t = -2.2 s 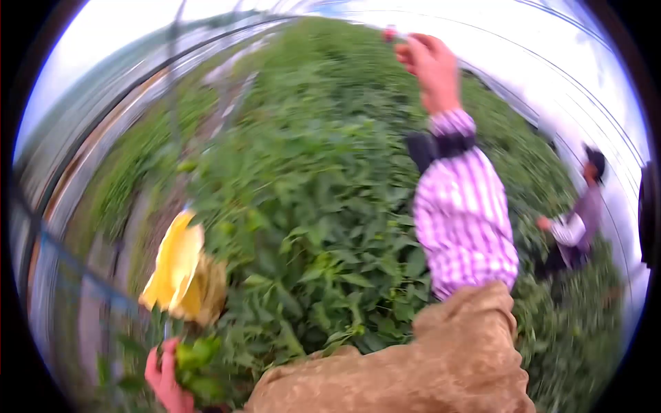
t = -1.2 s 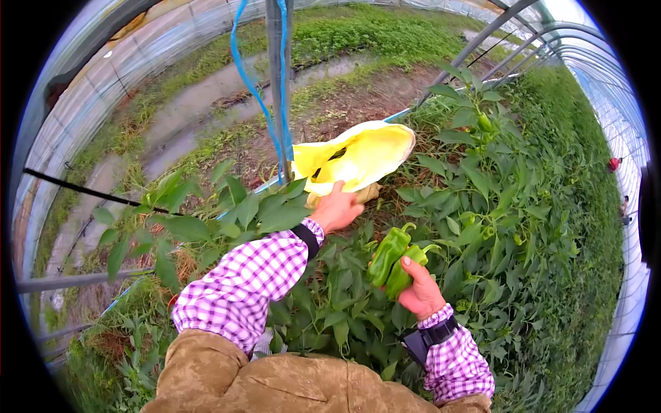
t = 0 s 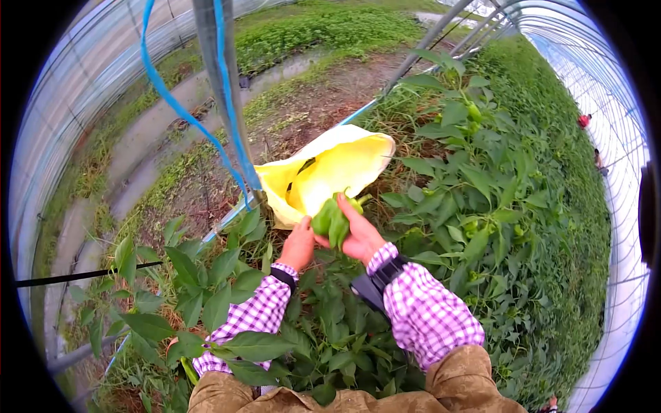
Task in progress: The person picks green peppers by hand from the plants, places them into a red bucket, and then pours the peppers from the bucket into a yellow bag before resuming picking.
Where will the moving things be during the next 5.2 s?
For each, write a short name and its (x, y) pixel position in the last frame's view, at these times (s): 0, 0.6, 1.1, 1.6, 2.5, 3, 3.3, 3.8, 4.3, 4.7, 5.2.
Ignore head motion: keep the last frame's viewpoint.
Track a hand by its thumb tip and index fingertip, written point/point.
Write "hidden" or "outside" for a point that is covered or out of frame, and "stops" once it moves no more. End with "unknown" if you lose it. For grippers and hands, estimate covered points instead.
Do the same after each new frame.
yellow bag: (322, 173) (326, 178) (340, 175) (342, 184) (329, 172) (322, 166) (319, 169) (334, 154) stops
red bucket: (199, 375) (199, 375) (199, 375) (199, 375) (199, 375) (199, 375) (199, 375) (199, 375) (199, 375) (207, 349) (208, 347)
left hand: (309, 237)/(316, 218) (316, 244)/(322, 221) (321, 202)/(320, 193) (293, 164)/(304, 149) unknown
right hand: (342, 192)/(330, 197) (349, 194)/(347, 207) (362, 190)/(363, 187) (407, 218)/(400, 218) unknown

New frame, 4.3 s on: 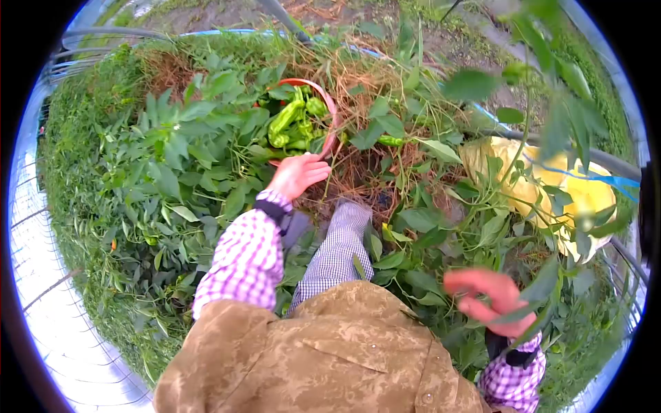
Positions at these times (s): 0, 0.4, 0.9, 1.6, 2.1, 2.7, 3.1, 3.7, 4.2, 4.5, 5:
red bucket: (299, 122) (301, 125) (303, 127) (347, 141) (368, 144) (346, 124) (325, 118) (333, 114) stops
left hand: (305, 148)/(315, 154) (300, 158)/(305, 160) (301, 165)/(302, 160) (309, 156)/(315, 156) (314, 185)/(324, 179) (323, 170)/(330, 173) (317, 168)/(320, 171) (277, 70)/(279, 62) (283, 76)/(287, 69) (220, 53)/(218, 55) (288, 160)/(284, 160)
right hand: (468, 293)/(460, 270) (512, 186)/(515, 164) (501, 183)/(506, 163) (525, 265)/(529, 264) (528, 269)/(529, 265) (404, 137)/(411, 139) (371, 144)/(373, 144) (372, 155)/(378, 147) stops

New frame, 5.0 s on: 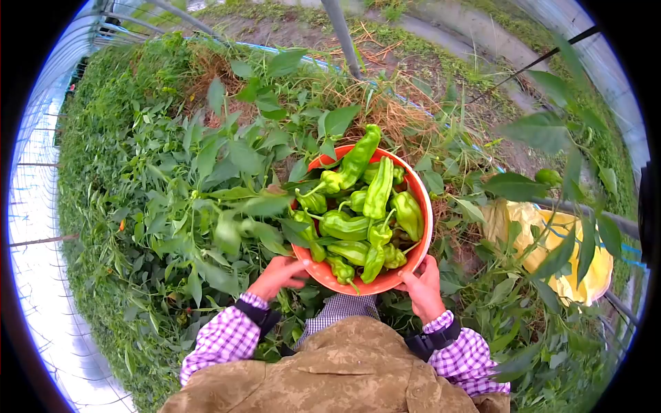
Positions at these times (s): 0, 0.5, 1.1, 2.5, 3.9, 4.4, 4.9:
red bucket: (362, 220) (360, 226) (356, 224) (361, 224) hidden hidden (583, 385)
left hand: (306, 267)/(299, 263) (311, 268)/(315, 260) (277, 183)/(283, 169) (263, 171)/(263, 170) unknown

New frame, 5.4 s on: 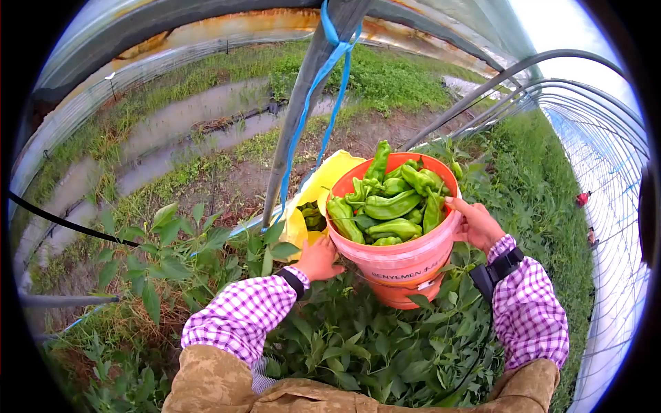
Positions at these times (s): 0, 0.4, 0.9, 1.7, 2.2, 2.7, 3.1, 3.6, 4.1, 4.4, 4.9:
yellow bag: (315, 201) (315, 235) (313, 205) (332, 194) (321, 198) (318, 196) (330, 184) (283, 246) (277, 262) (326, 180) (346, 162)
red bucket: (395, 227) (387, 226) (376, 207) (370, 219) (351, 232) (356, 225) (366, 228) (354, 224) (351, 236) (350, 247) (391, 241)
left hand: (340, 261)/(338, 238) (312, 236)/(311, 227) (313, 184)/(325, 163) (346, 205)/(357, 184) (346, 228)/(358, 199) (346, 218)/(350, 193) (350, 215)/(354, 191) (340, 197)/(333, 176) (339, 208)/(330, 181) (330, 222)/(313, 190) (328, 211)/(327, 181)
right hand: (451, 197)/(448, 213) (420, 199)/(425, 213) (418, 203)/(426, 210) (371, 200)/(379, 200) (360, 204)/(353, 213) (352, 220)/(349, 226) (317, 280)/(310, 280) (339, 256)/(335, 253) (334, 268)/(330, 266) (333, 274)/(329, 273) (366, 259)/(361, 260)

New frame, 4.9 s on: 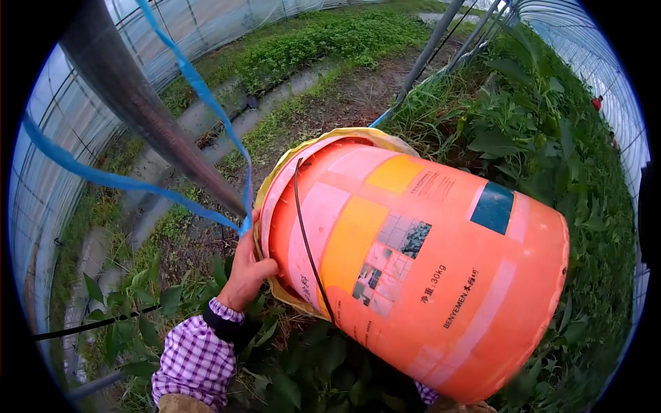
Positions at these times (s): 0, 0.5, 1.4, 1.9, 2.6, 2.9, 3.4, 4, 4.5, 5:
yellow bag: (320, 145) (339, 261) stops
red bucket: (408, 260) (439, 173) (431, 159) (452, 169) (354, 164) (404, 123) (447, 119) (435, 90) (420, 193) (420, 193)
left hand: (277, 262)/(268, 205) (291, 185)/(303, 169) (279, 160)/(284, 144) (331, 146)/(341, 129) (298, 99)/(294, 78) (423, 131)/(417, 94) (476, 156)/(470, 129) (472, 130)/(476, 113) (448, 161)/(459, 142) (324, 304)/(343, 283)
right hand: (380, 286)/(374, 286) (421, 228)/(412, 227) (456, 203)/(445, 203) (486, 190)/(476, 189) (475, 247)/(470, 249) (444, 309)/(444, 305) (432, 335)/(431, 332) (442, 343)/(440, 343) (434, 344)/(432, 344) (417, 304)/(418, 304)

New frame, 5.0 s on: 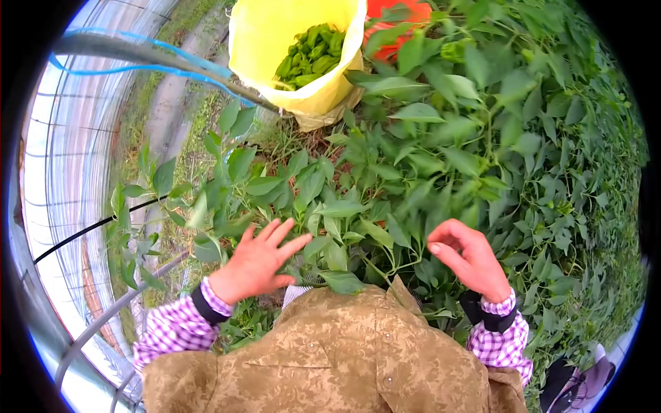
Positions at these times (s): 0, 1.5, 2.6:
left hand: (288, 276)/(302, 233) (379, 207)/(379, 204) (378, 254)/(379, 247)
right hand: (434, 244)/(436, 240) (388, 288)/(388, 268) (399, 253)/(398, 247)

